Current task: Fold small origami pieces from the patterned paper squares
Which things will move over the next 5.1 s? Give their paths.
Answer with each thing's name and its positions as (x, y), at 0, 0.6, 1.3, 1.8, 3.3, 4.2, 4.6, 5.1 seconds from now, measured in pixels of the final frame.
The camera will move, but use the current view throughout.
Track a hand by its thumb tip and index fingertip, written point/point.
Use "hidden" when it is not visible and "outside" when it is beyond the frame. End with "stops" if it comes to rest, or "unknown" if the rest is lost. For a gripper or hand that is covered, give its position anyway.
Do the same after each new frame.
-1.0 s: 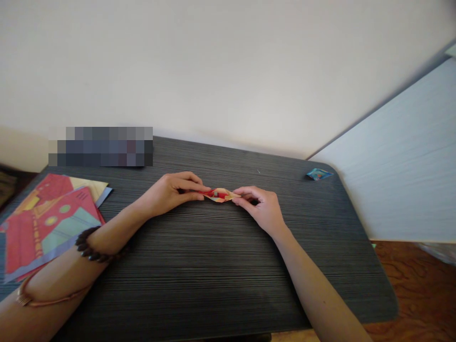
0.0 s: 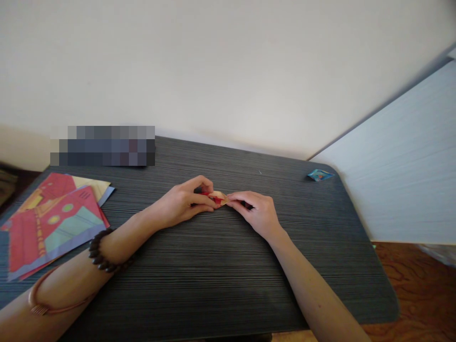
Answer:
red and cream origami boat: (218, 199) (224, 192) (309, 192) (323, 186) stops
red patterned paper square: (56, 233) (56, 233) (56, 233) (56, 233) (56, 228) (92, 225) (217, 198) (218, 196)
left hand: (211, 207)/(218, 208) (208, 189)/(210, 182) (219, 197)/(219, 196) (228, 201)/(227, 200) (109, 229)/(91, 205) (115, 234)/(144, 206) (232, 228)/(234, 202) (213, 191)/(209, 167)
right hand: (231, 204)/(228, 201) (243, 190)/(241, 188) (332, 197)/(328, 191) (340, 193)/(340, 187) (230, 196)/(229, 185) (230, 196)/(228, 184) (252, 189)/(249, 179) (239, 196)/(242, 179)

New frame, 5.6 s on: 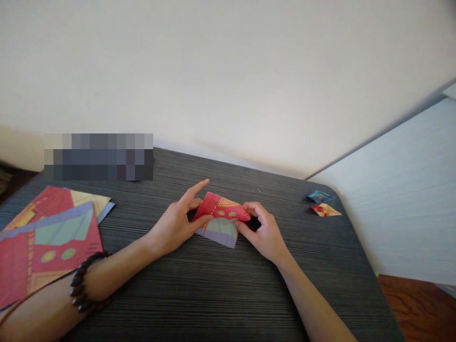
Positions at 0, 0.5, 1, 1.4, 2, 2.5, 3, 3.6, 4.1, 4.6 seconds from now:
red patterned paper square: (221, 218) (219, 221) (217, 227) (213, 231) (214, 235) (213, 232) stops
left hand: (210, 213)/(208, 181) (210, 215)/(209, 201) (202, 212)/(213, 205) (200, 210)/(209, 210) (201, 221)/(213, 215) (204, 216)/(213, 204) (205, 207)/(213, 209) (206, 209)/(213, 209) (207, 214)/(210, 210) (207, 213)/(209, 210)
right hand: (237, 221)/(239, 212) (240, 222)/(226, 211) (239, 226)/(217, 219) (239, 227)/(215, 225) (236, 230)/(215, 227) (238, 232)/(223, 221) (233, 237)/(218, 232) (238, 233)/(216, 232) (227, 238)/(211, 236) (228, 238)/(211, 234)

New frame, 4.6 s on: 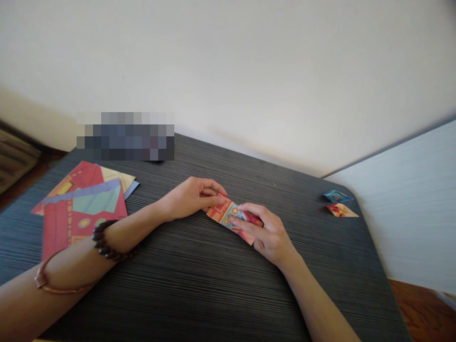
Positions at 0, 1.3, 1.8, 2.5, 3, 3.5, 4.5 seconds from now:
red patterned paper square: (234, 219) (246, 244) (246, 247) (229, 215) (233, 212) (236, 212) (228, 224)
left hand: (226, 200)/(227, 198) (242, 228)/(241, 228) (238, 226)/(237, 228) (224, 197)/(222, 197) (225, 195)/(222, 194) (227, 196)/(227, 197) (232, 214)/(231, 213)
right hand: (245, 226)/(230, 220) (245, 225)/(244, 230) (244, 226)/(243, 230) (257, 227)/(257, 233) (255, 213)/(249, 206) (257, 207)/(251, 208) (247, 214)/(243, 223)

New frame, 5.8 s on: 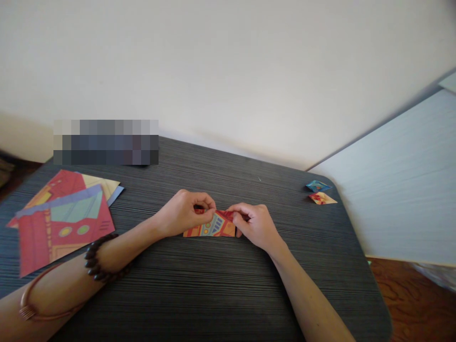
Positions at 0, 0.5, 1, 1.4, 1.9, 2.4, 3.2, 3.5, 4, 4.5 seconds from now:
red patterned paper square: (212, 224) (212, 221) (222, 217) (219, 220) (219, 211) stops
left hand: (213, 212)/(214, 214) (210, 211)/(213, 211) (200, 207)/(213, 206) (210, 215)/(225, 214) (209, 210)/(222, 206) (208, 208)/(220, 206) (207, 208)/(223, 200) (207, 208)/(223, 200) (207, 208)/(223, 201) (214, 210)/(223, 201)
right hand: (233, 215)/(225, 215) (230, 211)/(225, 217) (240, 207)/(235, 212) (231, 208)/(230, 210) (234, 209)/(230, 204) (232, 217)/(221, 204) stops

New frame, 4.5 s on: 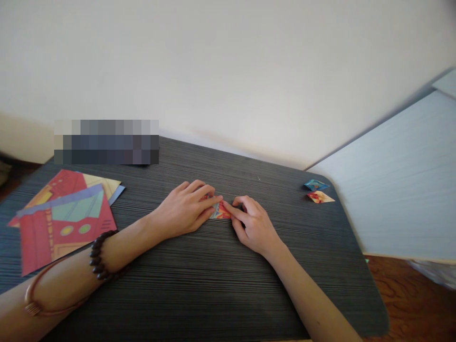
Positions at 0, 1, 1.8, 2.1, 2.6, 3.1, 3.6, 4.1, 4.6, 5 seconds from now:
red patterned paper square: (219, 209) (221, 210) (219, 209) (220, 211) (221, 211) (216, 211) (228, 208) (226, 199) stops
left hand: (215, 209)/(223, 200) (219, 207)/(221, 201) (219, 207)/(219, 197) (220, 208)/(218, 203) (218, 208)/(218, 205) (209, 204)/(220, 200) (215, 216)/(225, 205) (214, 213)/(223, 202) (216, 215)/(221, 205) (218, 212)/(220, 209)
right hand: (234, 216)/(223, 204) (235, 213)/(227, 209) (237, 214)/(228, 206) (230, 212)/(225, 204) (242, 222)/(234, 216) (229, 212)/(231, 199) (237, 205)/(235, 197) (228, 216)/(224, 211) stops

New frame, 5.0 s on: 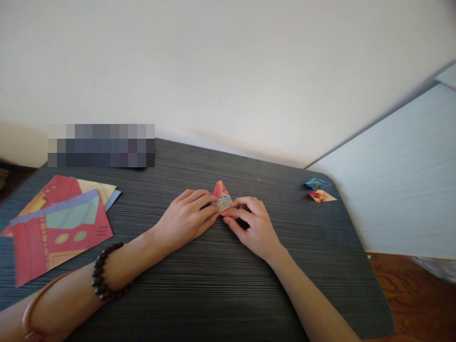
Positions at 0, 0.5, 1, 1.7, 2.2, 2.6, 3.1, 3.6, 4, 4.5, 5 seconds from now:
left hand: (217, 215)/(219, 211) (216, 213)/(219, 209) (213, 214)/(220, 210) (212, 218)/(223, 212) (212, 216)/(222, 212) (211, 217)/(222, 212) (210, 216)/(221, 213) (211, 219)/(224, 212) (208, 216)/(216, 213) (208, 220)/(219, 215) (210, 220)/(218, 217)
right hand: (226, 220)/(224, 214) (231, 210)/(232, 213) (231, 209)/(235, 214) (231, 209)/(236, 212) (233, 212)/(234, 212) (231, 213)/(235, 212) (237, 214)/(237, 210) (232, 213)/(236, 208) (238, 213)/(237, 208) (232, 213)/(237, 209) (230, 215)/(235, 209)

